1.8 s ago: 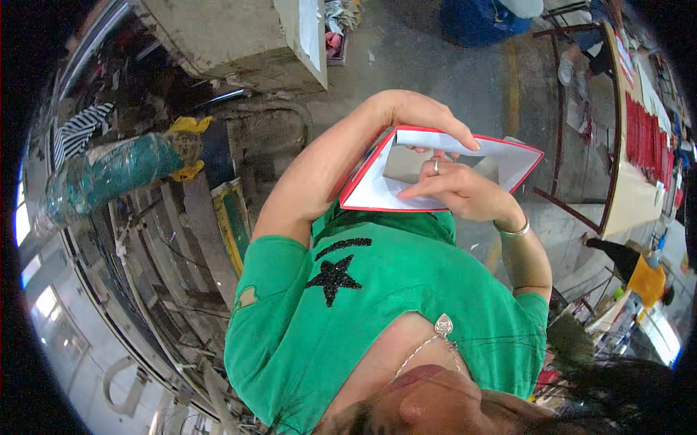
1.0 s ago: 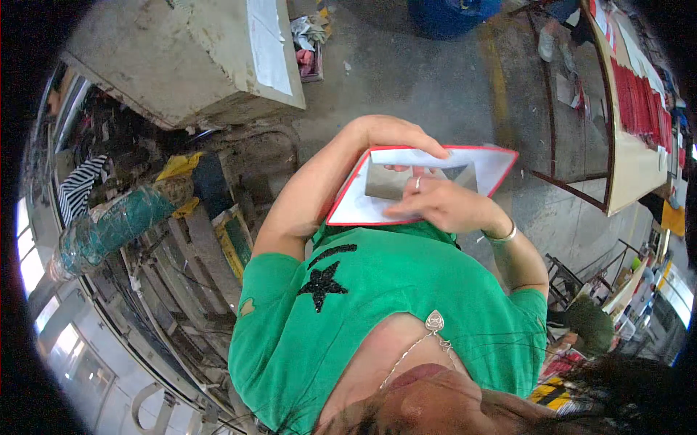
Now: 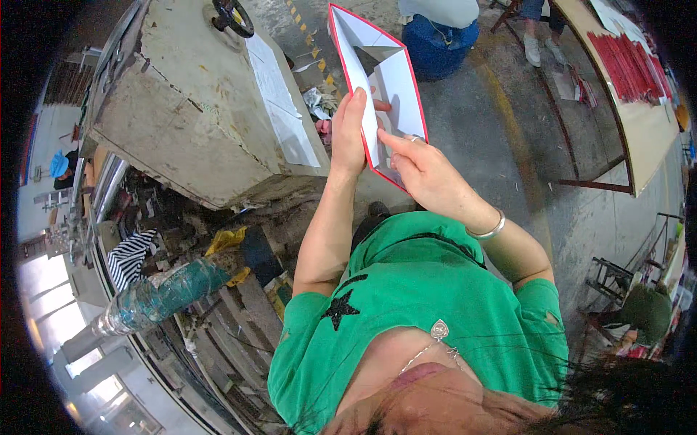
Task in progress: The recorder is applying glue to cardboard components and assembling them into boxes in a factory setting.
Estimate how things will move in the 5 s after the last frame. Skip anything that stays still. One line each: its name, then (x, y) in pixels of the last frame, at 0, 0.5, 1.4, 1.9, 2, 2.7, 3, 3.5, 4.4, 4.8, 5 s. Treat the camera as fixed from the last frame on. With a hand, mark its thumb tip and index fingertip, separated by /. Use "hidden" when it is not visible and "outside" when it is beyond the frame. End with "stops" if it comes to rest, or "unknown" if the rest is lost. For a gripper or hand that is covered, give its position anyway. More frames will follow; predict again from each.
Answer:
red and white cardboard box: (381, 96) (386, 82) (406, 8) (389, 61) (382, 72) (376, 135) (368, 130) (355, 99) (354, 79) (353, 86) (354, 92)
pale blue cloth rag: (315, 101) (315, 101) (315, 101) (315, 101) (315, 101) (309, 101) (320, 89) (376, 61) (351, 76) (348, 82) (350, 82)
left hand: (355, 91)/(376, 93) (369, 69)/(375, 79) outside/(394, 16) (390, 46)/(380, 67) (384, 56)/(377, 79) (372, 126)/(374, 140) (361, 128)/(366, 137) (338, 97)/(354, 103) (332, 81)/(351, 84) (326, 87)/(349, 90) (339, 92)/(345, 99)
right hand: (398, 156)/(379, 131) (408, 113)/(393, 97) (438, 26)/(420, 22) (426, 67)/(407, 69) (421, 78)/(403, 82) (314, 110)/(315, 119) (335, 80)/(333, 84) (385, 59)/(390, 64) (353, 103)/(353, 99) stops

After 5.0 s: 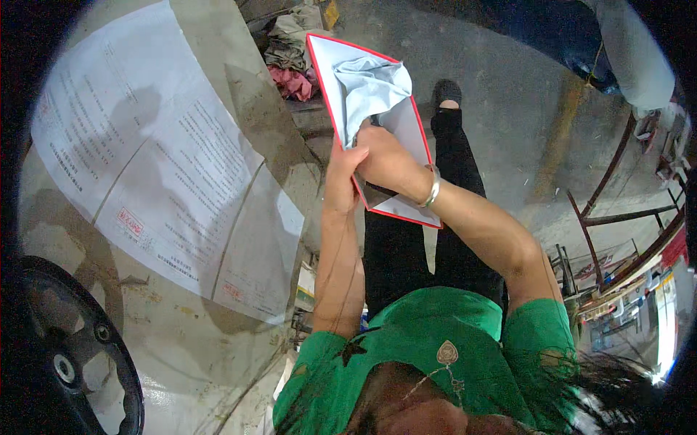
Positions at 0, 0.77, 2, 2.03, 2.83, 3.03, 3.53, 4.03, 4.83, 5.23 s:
red and white cardboard box: (376, 130) (332, 154) (376, 137) (378, 137) (387, 139) (387, 139) (355, 172) (341, 236) hidden hidden
pale blue cloth rag: (370, 91) (436, 98) (421, 129) (423, 120) (435, 137) (449, 119) (486, 105) (309, 31) (289, 28) (289, 28)
left hand: (344, 144)/(353, 125) (317, 168)/(334, 119) (373, 135)/(368, 127) (374, 135)/(370, 129) (385, 131)/(378, 123) (379, 132)/(374, 117) (335, 209)/(333, 153) (332, 268)/(316, 215) (601, 421)/(631, 383) unknown
right hand: (358, 150)/(360, 137) (526, 93)/(527, 75) (459, 194)/(426, 187) (462, 183)/(428, 174) (461, 208)/(442, 198) (509, 161)/(501, 157) (496, 113)/(497, 118) (394, 84)/(372, 85) unknown

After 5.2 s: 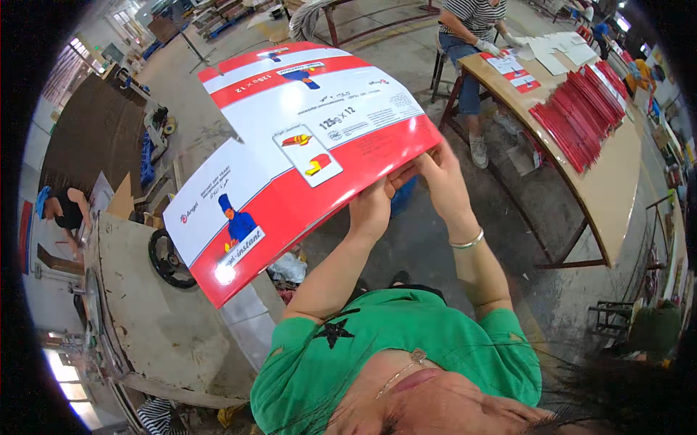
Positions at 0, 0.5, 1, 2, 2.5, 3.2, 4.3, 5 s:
red and white cardboard box: (300, 152) (287, 138) (240, 103) (335, 79) (300, 54) (320, 48) (380, 30) outside
left hand: (383, 156)/(393, 140) (362, 131)/(362, 124) (276, 100)/(291, 89) (311, 59)/(292, 69) (273, 47)/(273, 46) (297, 37)/(296, 41) (368, 14)/(366, 19) outside
right hand: (412, 149)/(418, 126) (373, 127)/(370, 121) (307, 100)/(335, 59) (379, 96)/(372, 103) (346, 52)/(345, 60) (367, 42)/(360, 54) (412, 28)/(417, 37) outside

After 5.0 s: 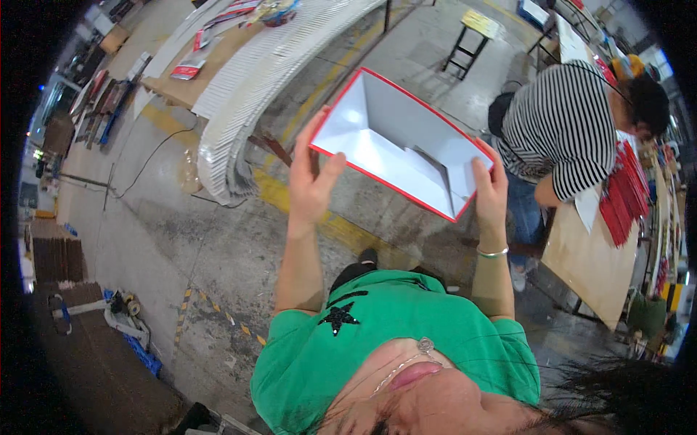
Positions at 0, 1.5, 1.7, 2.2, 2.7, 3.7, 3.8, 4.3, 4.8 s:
red and white cardboard box: (397, 144) (454, 32) (455, 17) outside outside hidden hidden hidden hidden
left hand: (341, 154)/(322, 114) outside/(401, 1) outside outside outside (473, 37)/(466, 39) (474, 36)/(467, 38) (390, 15)/(381, 20) (316, 4)/(298, 9)
right hand: (477, 159)/(478, 140) (506, 47)/(502, 52) (507, 35)/(501, 37) (515, 5)/(514, 2) (533, 18)/(533, 19) (484, 94)/(480, 97) (478, 92)/(475, 96) (418, 5)/(421, 9) (320, 13)/(305, 32)

